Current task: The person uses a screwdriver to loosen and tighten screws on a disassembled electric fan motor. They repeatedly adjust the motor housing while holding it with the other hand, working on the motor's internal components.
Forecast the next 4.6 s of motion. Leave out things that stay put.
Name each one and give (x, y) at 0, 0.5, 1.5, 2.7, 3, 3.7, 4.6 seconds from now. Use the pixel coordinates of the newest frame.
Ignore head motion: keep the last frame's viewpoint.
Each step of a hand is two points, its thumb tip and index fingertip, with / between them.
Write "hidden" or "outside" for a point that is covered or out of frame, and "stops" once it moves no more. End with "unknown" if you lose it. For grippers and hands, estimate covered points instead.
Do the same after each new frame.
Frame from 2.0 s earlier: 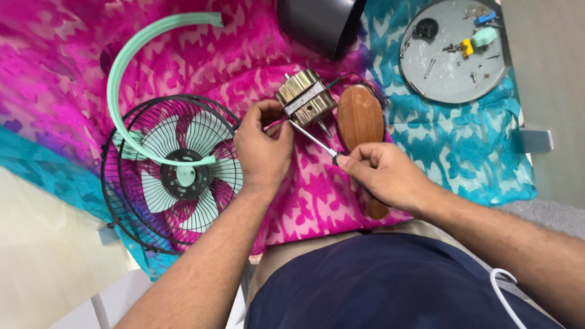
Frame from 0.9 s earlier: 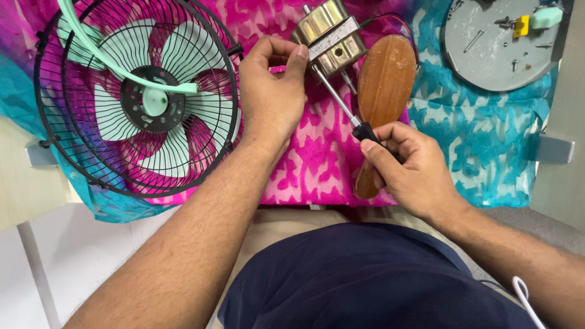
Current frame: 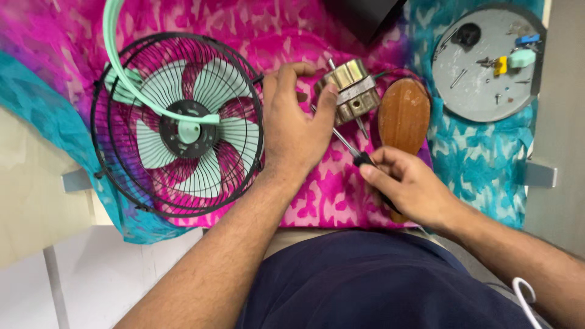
black-handled screwdriver: (361, 159) (471, 77) (507, 48) (440, 29) (435, 34) (448, 47) (406, 94)
metal fan motor: (348, 92) (345, 90) (343, 94) (346, 105) (348, 100) (352, 96) (345, 105)
left hand: (332, 90)/(308, 69) (356, 115)/(353, 56) (359, 110)/(346, 69) (354, 129)/(349, 74) (368, 119)/(343, 60) (378, 98)/(362, 60) (338, 73)/(329, 76)
right hand: (366, 172)/(365, 177) (444, 86)/(449, 91) (480, 57)/(474, 67) (433, 46)/(437, 41) (429, 48)/(438, 42) (422, 65)/(426, 71) (388, 112)/(382, 109)

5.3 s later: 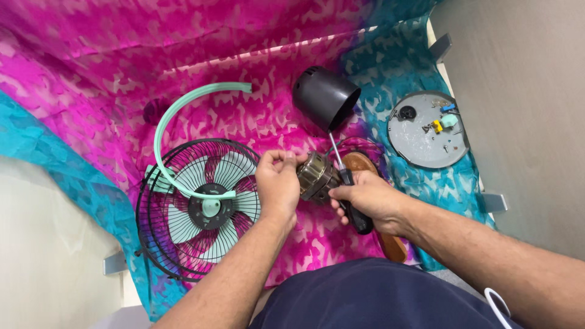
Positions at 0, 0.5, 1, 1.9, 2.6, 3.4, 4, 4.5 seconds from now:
black-handled screwdriver: (346, 175) (348, 144) (350, 146) (372, 118) (359, 137) (354, 138) (347, 139) (361, 137)
metal fan motor: (317, 178) (309, 150) (316, 152) (319, 151) (317, 157) (315, 162) stops
long metal screw: hidden hidden hidden (339, 130) (338, 148) (328, 148) (325, 152) hidden
left hand: (292, 155)/(293, 155) (274, 133)/(277, 135) (299, 143)/(298, 146) (308, 133)/(303, 138) (310, 136)/(307, 140) (312, 138)/(306, 145) (313, 143)/(307, 148) (315, 139)/(310, 146)
right hand: (330, 192)/(331, 196) (329, 161)/(330, 160) (331, 160)/(329, 155) (345, 127)/(352, 121) (340, 154)/(333, 146) (335, 149)/(335, 147) (329, 156)/(332, 150) (340, 143)/(343, 145)

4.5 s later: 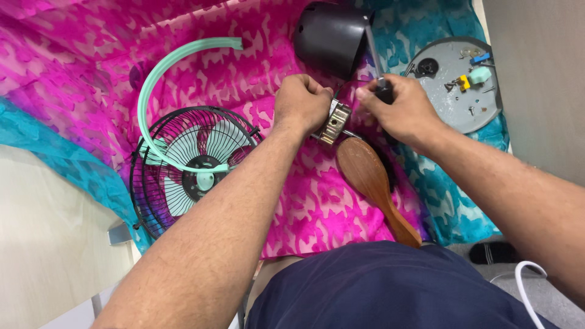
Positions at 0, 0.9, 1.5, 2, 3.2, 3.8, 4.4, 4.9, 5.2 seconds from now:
black-handled screwdriver: (383, 86) (402, 132) (398, 133) (395, 135) (389, 132) (390, 129) (391, 134) (394, 130) (396, 127)
metal fan motor: (332, 120) (328, 119) (330, 115) (331, 114) (321, 117) stops
left hand: (329, 91)/(323, 100) (327, 89)/(320, 96) (329, 86)/(322, 92) (332, 86)/(325, 92) (313, 87)/(308, 95) (310, 88)/(310, 98) (319, 96)/(314, 103) stops
right hand: (357, 93)/(360, 97) (402, 150)/(398, 124) (396, 151)/(393, 124) (393, 153)/(391, 129) (385, 149)/(387, 123) (388, 145)/(390, 118) (392, 144)/(392, 127) (396, 143)/(403, 127) (395, 135)/(399, 120)

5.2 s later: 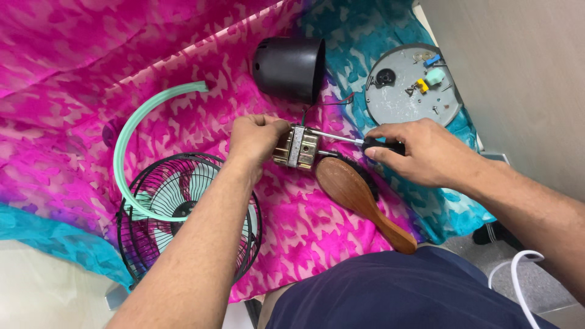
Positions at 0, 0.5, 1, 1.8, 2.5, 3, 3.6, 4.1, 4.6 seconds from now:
black-handled screwdriver: (367, 143) (362, 142) (358, 146) (355, 154) stops
metal fan motor: (296, 146) (294, 149) (292, 152) (291, 157) (291, 156) (290, 157) stops
left hand: (286, 124)/(285, 128) (281, 128)/(278, 131) (283, 130)/(278, 136) (272, 135)/(270, 143) (279, 136)/(276, 140) (279, 133)/(278, 140) (277, 137)/(277, 142) (272, 141)/(276, 142) (272, 139)/(275, 139)
right hand: (367, 153)/(370, 135) (367, 154)/(365, 133) (367, 160)/(368, 140) (362, 167)/(361, 151) (365, 169)/(375, 152) (359, 161)/(366, 152) (359, 159)/(362, 147) (356, 161)/(365, 151) (355, 161)/(359, 143)

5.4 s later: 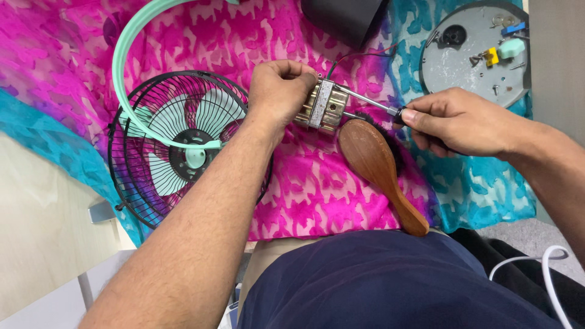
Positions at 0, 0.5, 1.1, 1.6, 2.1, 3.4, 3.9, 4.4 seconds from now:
black-handled screwdriver: (400, 113) (397, 118) (399, 116) (400, 109) (398, 111) (400, 110) (392, 132) (392, 134)
metal fan motor: (320, 104) (320, 116) (321, 116) stops
left hand: (313, 76)/(316, 78) (316, 84)/(315, 90) (317, 86)/(304, 90) (307, 94)/(306, 98) (309, 90)/(304, 92) (312, 90)/(303, 100) (316, 89)/(302, 100) (312, 91)/(305, 98)
right hand: (399, 115)/(418, 145) (395, 129)/(398, 110) (393, 132)/(400, 110) (404, 122)/(404, 100) (399, 124)/(398, 103) (398, 124)/(399, 101) (389, 140)/(394, 136) (388, 149)/(412, 144)

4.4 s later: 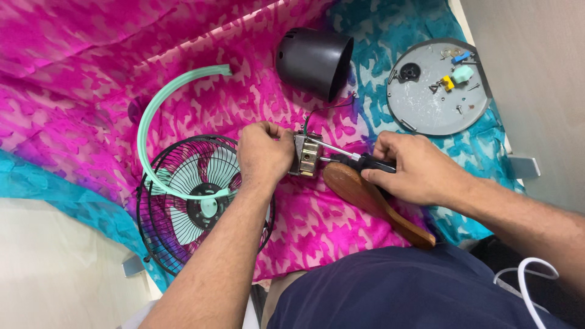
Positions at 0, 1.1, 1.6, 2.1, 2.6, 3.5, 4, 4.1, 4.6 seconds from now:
metal fan motor: (302, 154) (296, 157) (297, 156) (298, 158) (297, 160) (296, 164) (296, 167) stops
left hand: (287, 131)/(283, 137) (285, 139)/(284, 134) (285, 138)/(287, 138) (287, 139)/(287, 139) (287, 141)/(287, 140) (282, 144)/(281, 144) (277, 147)/(276, 146) (276, 148)/(275, 148) (275, 145)/(280, 143)
right hand: (361, 174)/(384, 166) (368, 168)/(368, 143) (372, 166)/(375, 144) (377, 168)/(377, 137) (383, 173)/(385, 150) (390, 177)/(387, 155) (387, 176)/(386, 155) (386, 177)/(386, 156) (384, 174)/(382, 159)

